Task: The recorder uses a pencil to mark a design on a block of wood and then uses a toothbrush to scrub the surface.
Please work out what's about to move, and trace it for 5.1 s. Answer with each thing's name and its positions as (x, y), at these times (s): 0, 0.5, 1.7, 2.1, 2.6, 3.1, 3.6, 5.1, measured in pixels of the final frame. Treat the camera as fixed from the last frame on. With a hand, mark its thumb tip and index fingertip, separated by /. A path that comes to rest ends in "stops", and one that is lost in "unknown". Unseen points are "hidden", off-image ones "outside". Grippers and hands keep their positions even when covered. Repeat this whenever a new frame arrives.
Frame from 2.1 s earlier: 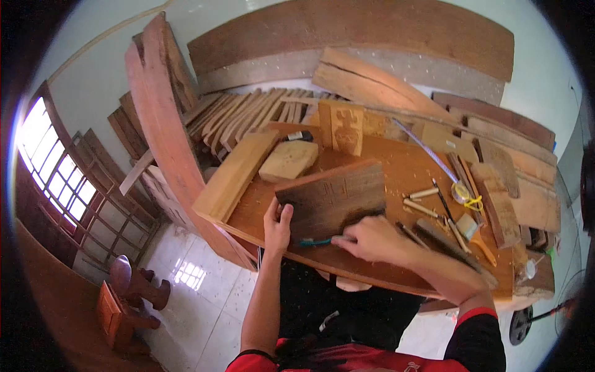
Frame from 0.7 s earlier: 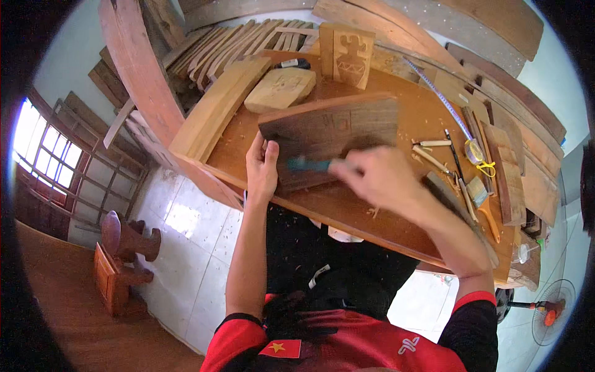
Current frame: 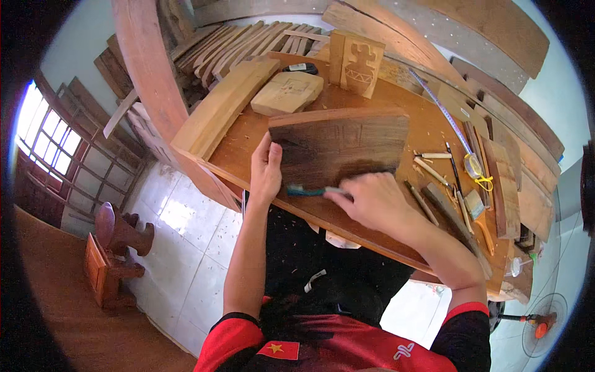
teal and white toothbrush: (319, 193) (327, 191) (349, 145) (363, 170) (357, 161) (338, 151) (413, 89) (383, 154)
dark brown wooden block: (338, 149) (343, 144) (335, 154) (332, 144) (327, 141) (331, 152) (373, 153) (362, 149)
left hand: (276, 141)/(276, 131) (291, 143)/(290, 132) (287, 148)/(280, 134) (298, 151)/(282, 128) (292, 146)/(276, 127) (290, 155)/(280, 141) (350, 150)/(335, 137) (357, 187)/(327, 145)
right hand: (331, 190)/(350, 190) (342, 191)/(356, 191) (358, 161)/(376, 168) (376, 165)/(395, 171) (373, 158)/(385, 162) (348, 162)/(363, 171) (409, 135)/(409, 134) (410, 158)/(405, 151)

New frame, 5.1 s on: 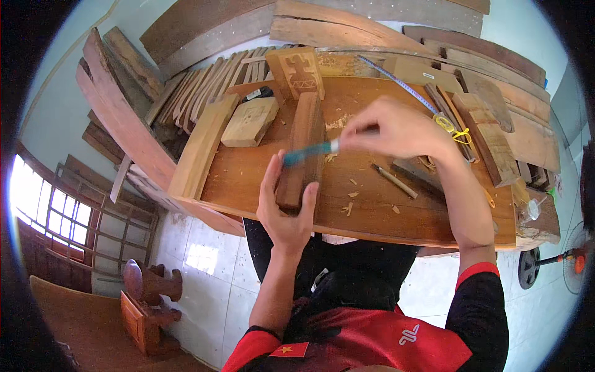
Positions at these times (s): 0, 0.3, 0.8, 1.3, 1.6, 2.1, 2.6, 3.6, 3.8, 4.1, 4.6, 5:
teal and white toothbrush: (324, 148) (332, 128) (323, 158) (321, 199) (321, 154) (326, 198) (325, 146) (330, 118) (332, 102) (333, 107) (337, 109) (331, 144)
left hand: (311, 184)/(270, 158) (311, 182)/(266, 158) (312, 184)/(279, 161) stops
right hand: (348, 142)/(347, 138) (353, 144)/(352, 138) (349, 155)/(345, 148) (347, 196)/(343, 186) (348, 168)/(343, 160) (351, 189)/(347, 181) (350, 147)/(347, 139) (347, 129)/(345, 125) (348, 125)/(345, 121) (347, 125)/(346, 121) (352, 129)/(351, 128) (351, 140)/(350, 141)

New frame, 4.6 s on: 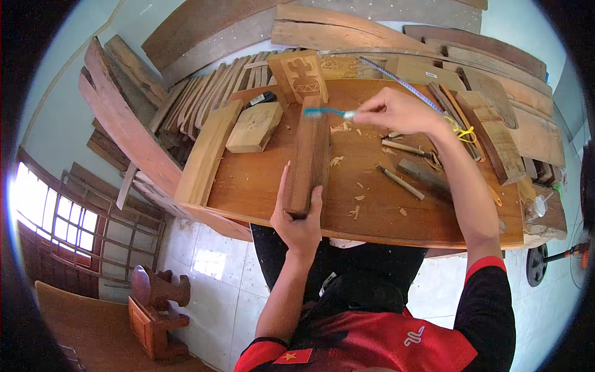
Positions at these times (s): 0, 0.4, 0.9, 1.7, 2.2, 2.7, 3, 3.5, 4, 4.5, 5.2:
teal and white toothbrush: (339, 113) (335, 148) (329, 158) (335, 141) (337, 144) (342, 138) (332, 157) (333, 118) (334, 117) (333, 111) (335, 135)
light carved wooden plaque: (298, 75) (298, 75) (298, 75) (298, 75) (303, 81) (305, 79) (303, 78) (320, 78) stops
left hand: (314, 190)/(285, 168) (314, 190)/(284, 169) (312, 190)/(281, 171) (243, 187)/(242, 154) (310, 66)/(292, 52) (299, 66)/(298, 57) (302, 61)/(295, 53) (303, 69)/(315, 56) (303, 85)/(296, 69) (285, 87)/(272, 73) (322, 194)/(287, 169)
right hand: (355, 133)/(355, 132) (355, 144)/(353, 145) (351, 142)/(354, 142) (356, 133)/(355, 131) (359, 149)/(357, 142) (363, 141)/(362, 138) (357, 149)/(358, 144) (347, 135)/(350, 128) (344, 132)/(347, 127) (347, 128)/(351, 127) (357, 138)/(358, 134)

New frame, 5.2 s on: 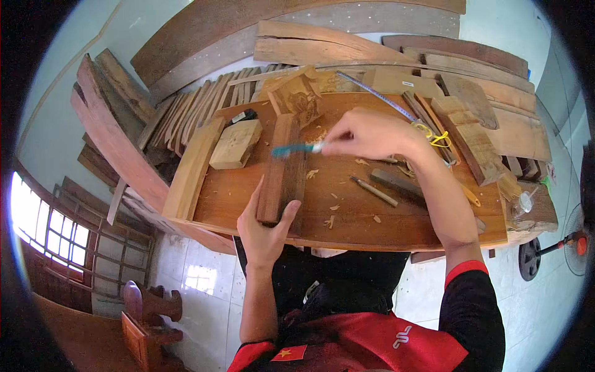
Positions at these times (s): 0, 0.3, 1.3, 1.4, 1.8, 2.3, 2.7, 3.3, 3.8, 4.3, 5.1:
teal and white toothbrush: (309, 147) (309, 171) (311, 129) (309, 155) (304, 146) (302, 170) (316, 123) (315, 143) (320, 118) (319, 124) (312, 151)
right hand: (329, 149)/(332, 145) (330, 158)/(332, 154) (328, 156)/(333, 154) (330, 156)/(334, 153) (320, 153)/(325, 152) (324, 156)/(327, 154) (331, 148)/(333, 144) (336, 156)/(337, 152) (335, 131)/(339, 128) (332, 136)/(334, 133) (331, 156)/(334, 154)

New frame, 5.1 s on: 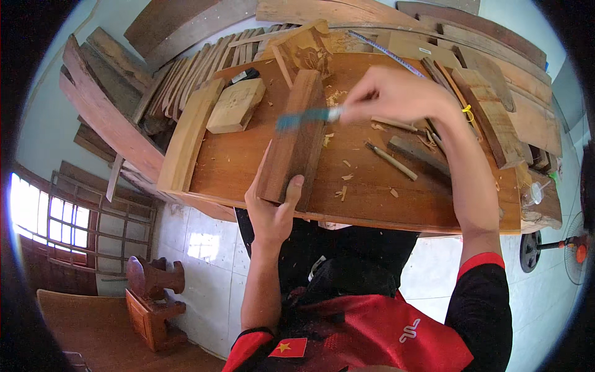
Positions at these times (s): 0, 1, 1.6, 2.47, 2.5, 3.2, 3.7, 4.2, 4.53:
teal and white toothbrush: (323, 114) (320, 96) (299, 163) (313, 142) (307, 165) (317, 126) (312, 202) (319, 146) (310, 155)
right hand: (345, 121)/(347, 119) (340, 116)/(344, 115) (328, 154)/(333, 149) (338, 151)/(341, 145) (336, 168)/(338, 159) (343, 134)/(345, 130) (340, 186)/(342, 175) (343, 138)/(345, 132) (332, 147)/(333, 140)

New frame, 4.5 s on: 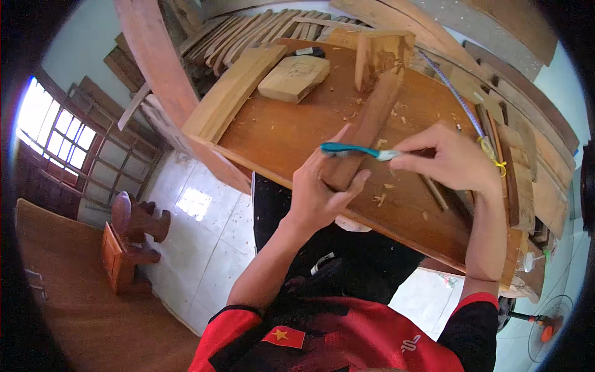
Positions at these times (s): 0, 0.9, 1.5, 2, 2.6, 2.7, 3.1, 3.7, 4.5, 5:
teal and white toothbrush: (373, 153) (403, 97) (375, 147) (413, 95) (396, 104) (409, 92) (373, 138) (375, 152) (418, 89) (393, 115)
right hand: (399, 153)/(398, 147) (414, 123)/(412, 122) (405, 150)/(405, 146) (422, 120)/(422, 118) (412, 119)/(414, 119) (415, 116)/(417, 116) (404, 142)/(404, 140) (406, 153)/(403, 148) (426, 115)/(424, 111) (409, 140)/(407, 134)

